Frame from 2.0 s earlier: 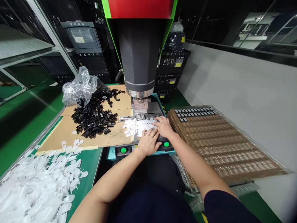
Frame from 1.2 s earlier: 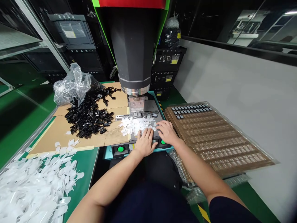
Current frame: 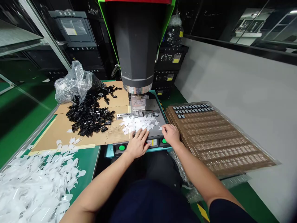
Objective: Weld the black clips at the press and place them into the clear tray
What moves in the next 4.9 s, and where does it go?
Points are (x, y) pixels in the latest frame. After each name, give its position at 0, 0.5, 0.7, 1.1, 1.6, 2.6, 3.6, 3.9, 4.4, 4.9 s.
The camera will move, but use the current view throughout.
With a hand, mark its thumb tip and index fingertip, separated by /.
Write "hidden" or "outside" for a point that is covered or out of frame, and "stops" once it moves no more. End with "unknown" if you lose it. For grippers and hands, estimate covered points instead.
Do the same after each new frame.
small white plastic piece: (161, 128) (154, 118) (153, 119) (153, 120) (153, 120) hidden hidden hidden hidden hidden
left hand: (150, 143)/(149, 131) (153, 138)/(151, 127) stops
right hand: (164, 128)/(161, 128) (156, 120)/(152, 116) (155, 120)/(151, 117) (154, 120)/(153, 119) (151, 121)/(152, 119) (151, 121)/(149, 118) (150, 121)/(150, 117) (151, 121)/(150, 119) (153, 116)/(150, 115) (149, 117)/(149, 118)

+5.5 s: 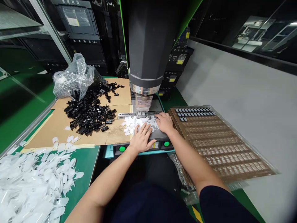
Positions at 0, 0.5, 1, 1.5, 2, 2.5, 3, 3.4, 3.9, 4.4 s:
black plastic clip: hidden hidden hidden hidden hidden (103, 126) (105, 128) (106, 129) (135, 114) (141, 113)
black plastic clip: hidden hidden hidden hidden hidden (106, 120) (113, 122) (113, 121) (145, 115) (144, 114)
left hand: (155, 140)/(153, 129) (155, 140)/(153, 129) (154, 137)/(153, 128) (155, 136)/(154, 126) (112, 129)/(110, 123) (104, 129)/(104, 129) (105, 129)/(105, 128) (106, 132)/(107, 130) (136, 116)/(136, 114) (141, 116)/(140, 113)
right hand: (157, 119)/(155, 116) (156, 122)/(154, 121) (163, 123)/(163, 117) (152, 126)/(153, 120) (145, 126)/(143, 122) (108, 123)/(106, 120) (116, 122)/(113, 124) (114, 123)/(113, 122) (146, 116)/(144, 113) (144, 117)/(143, 111)

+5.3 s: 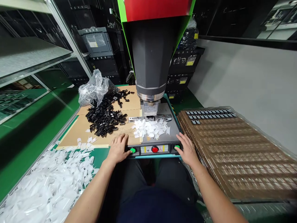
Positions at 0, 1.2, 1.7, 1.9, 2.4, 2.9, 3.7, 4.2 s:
black plastic clip: hidden hidden (148, 118) (148, 117) (150, 135) (153, 140) (150, 142) (152, 143)
black plastic clip: hidden hidden (154, 117) (154, 116) (156, 133) (157, 141) (158, 143) (161, 144)
left hand: (130, 149)/(128, 135) (149, 136)/(141, 122) (149, 120)/(148, 115) (149, 118)/(150, 115) (152, 138)/(149, 133) (155, 145)/(152, 140) (149, 143)/(152, 138) (150, 143)/(151, 138)
right hand: (177, 146)/(176, 135) (159, 132)/(161, 123) (152, 119)/(154, 113) (152, 117)/(153, 113) (155, 136)/(155, 130) (155, 144)/(157, 137) (160, 142)/(158, 136) (158, 147)/(158, 140)

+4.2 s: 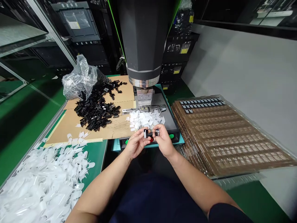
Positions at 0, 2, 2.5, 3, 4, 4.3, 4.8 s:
black plastic clip: (147, 133) hidden hidden (194, 110) stops
black plastic clip: (156, 133) (199, 110) stops
small white plastic piece: hidden hidden hidden hidden (142, 115) (142, 109) (142, 109)
small white plastic piece: hidden hidden hidden (162, 119) (166, 115) (150, 108) (146, 108)
right hand: (153, 137)/(153, 129) (199, 112)/(201, 109) (195, 108)/(195, 106) (167, 120)/(161, 118) (167, 116)/(165, 116) (150, 110)/(149, 109) (146, 112)/(144, 108)

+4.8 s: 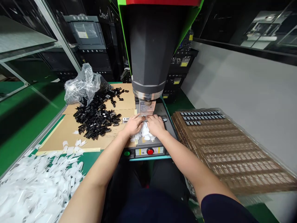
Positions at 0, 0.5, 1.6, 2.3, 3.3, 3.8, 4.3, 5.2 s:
black plastic clip: hidden (109, 129) (114, 130) (119, 130) (143, 117) stops
black plastic clip: hidden hidden (114, 123) (151, 127) (162, 122) (148, 116) stops
left hand: (143, 123)/(146, 120) (110, 131)/(111, 125) (114, 133)/(115, 130) (118, 133)/(119, 130) (143, 121)/(144, 118) (142, 122)/(145, 116) (139, 124)/(138, 115) (127, 149)/(125, 135)
right hand: (148, 122)/(146, 118) (128, 124)/(126, 121) (116, 126)/(115, 122) (150, 130)/(147, 125) (162, 124)/(159, 120) (149, 120)/(146, 114) (158, 125)/(155, 119) (171, 147)/(170, 135)

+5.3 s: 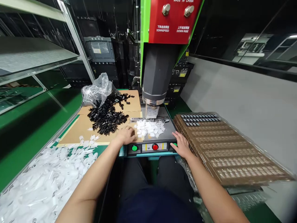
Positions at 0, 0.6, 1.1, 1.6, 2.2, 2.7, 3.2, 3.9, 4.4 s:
black plastic clip: (149, 118) (149, 118) (149, 118) (149, 118) (149, 118) (149, 118) (151, 124) (153, 134) (153, 135)
black plastic clip: (153, 118) (153, 118) (153, 118) (153, 118) (153, 118) (153, 118) (153, 117) (157, 134) (157, 135)
left hand: (136, 136)/(134, 131) (144, 130)/(145, 124) (147, 123)/(143, 121) (146, 124)/(143, 121) (144, 121)/(144, 119) (146, 126)/(147, 124) unknown
right hand: (172, 143)/(172, 134) (172, 142)/(173, 134) (173, 143)/(173, 134) (173, 143)/(173, 133) (173, 143)/(173, 134) (162, 127)/(161, 123) (152, 118)/(152, 116) (155, 137)/(155, 133) (155, 137)/(156, 133)

